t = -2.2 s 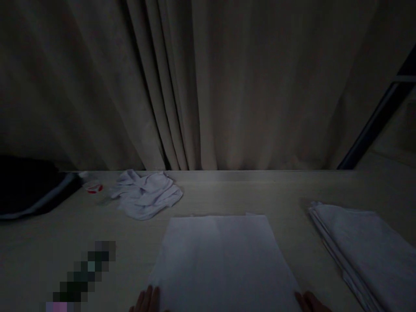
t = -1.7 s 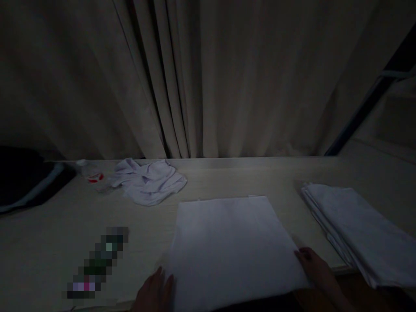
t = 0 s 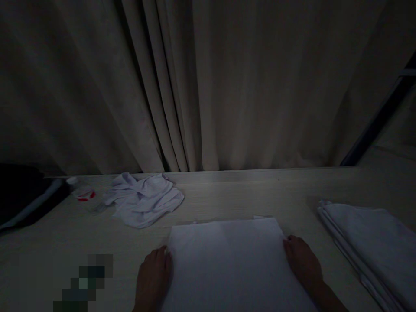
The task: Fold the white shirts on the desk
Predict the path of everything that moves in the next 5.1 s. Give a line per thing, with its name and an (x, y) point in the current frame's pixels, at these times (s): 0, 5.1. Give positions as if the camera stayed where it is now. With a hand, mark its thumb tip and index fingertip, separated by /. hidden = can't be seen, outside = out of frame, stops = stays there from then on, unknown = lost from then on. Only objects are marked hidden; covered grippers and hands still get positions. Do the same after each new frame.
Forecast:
left hand: (170, 254)/(169, 248) outside
right hand: (285, 241)/(287, 241) (325, 309)/outside

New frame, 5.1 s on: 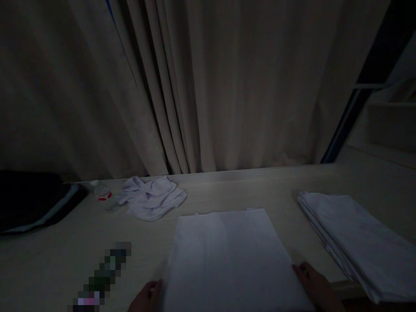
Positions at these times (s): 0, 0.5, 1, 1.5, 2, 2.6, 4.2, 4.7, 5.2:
left hand: (163, 279)/(164, 283) (171, 251)/(172, 256) (171, 244)/(173, 247) (191, 251)/(185, 237) (194, 234)/(188, 223) (195, 232)/(188, 220) unknown
right hand: (295, 267)/(297, 274) (287, 247)/(286, 251) (273, 231)/(275, 237) (261, 237)/(264, 225) (254, 225)/(257, 215) (252, 222)/(256, 212) (305, 302)/(296, 289) (275, 267)/(277, 250) (264, 247)/(267, 233)

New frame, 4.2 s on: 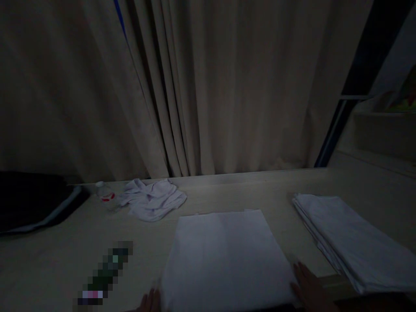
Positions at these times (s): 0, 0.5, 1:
right hand: (299, 297)/(290, 285) (271, 265)/(273, 249) (260, 247)/(263, 233)

